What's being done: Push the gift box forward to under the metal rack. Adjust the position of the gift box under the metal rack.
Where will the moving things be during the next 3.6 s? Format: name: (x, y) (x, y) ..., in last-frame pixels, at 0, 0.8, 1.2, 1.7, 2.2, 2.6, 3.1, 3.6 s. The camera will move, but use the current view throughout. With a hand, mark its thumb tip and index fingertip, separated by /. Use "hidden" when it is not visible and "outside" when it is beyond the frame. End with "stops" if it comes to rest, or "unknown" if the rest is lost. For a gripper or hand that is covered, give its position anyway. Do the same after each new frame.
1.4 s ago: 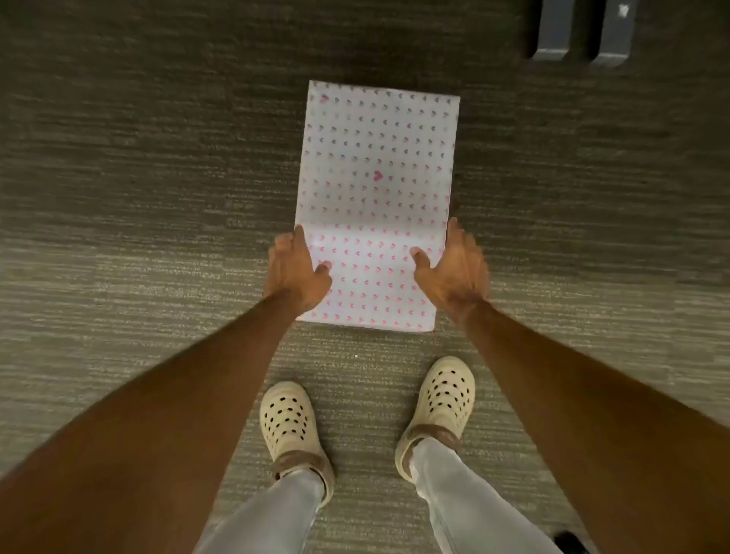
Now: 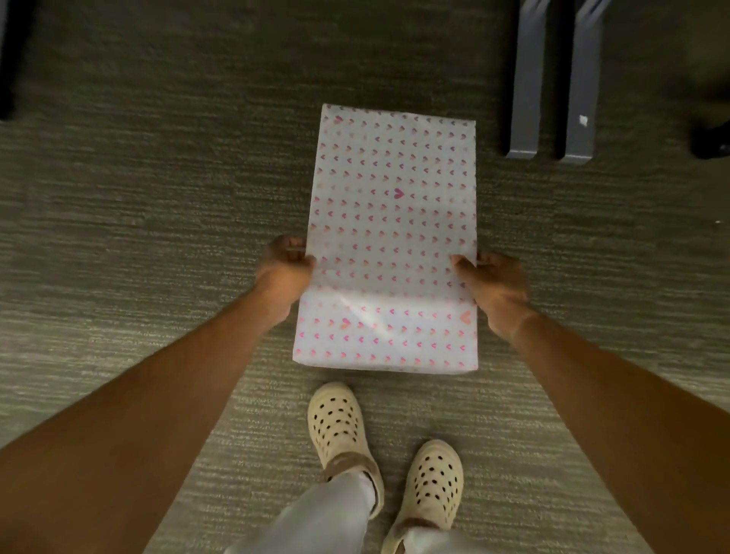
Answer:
white gift box with pink hearts: (391, 238) (419, 107) (417, 79) stops
left hand: (311, 254)/(312, 246) (352, 117)/(350, 109) (353, 85)/(357, 82) (354, 79)/(356, 74) (377, 72)/(344, 42) (403, 61)/outside (409, 60)/outside (402, 71)/(369, 0)
right hand: (452, 257)/(457, 262) (467, 114)/(476, 122) (461, 80)/(468, 89) (462, 75)/(466, 83) (450, 69)/(475, 64) (436, 58)/outside (437, 56)/outside (441, 61)/outside

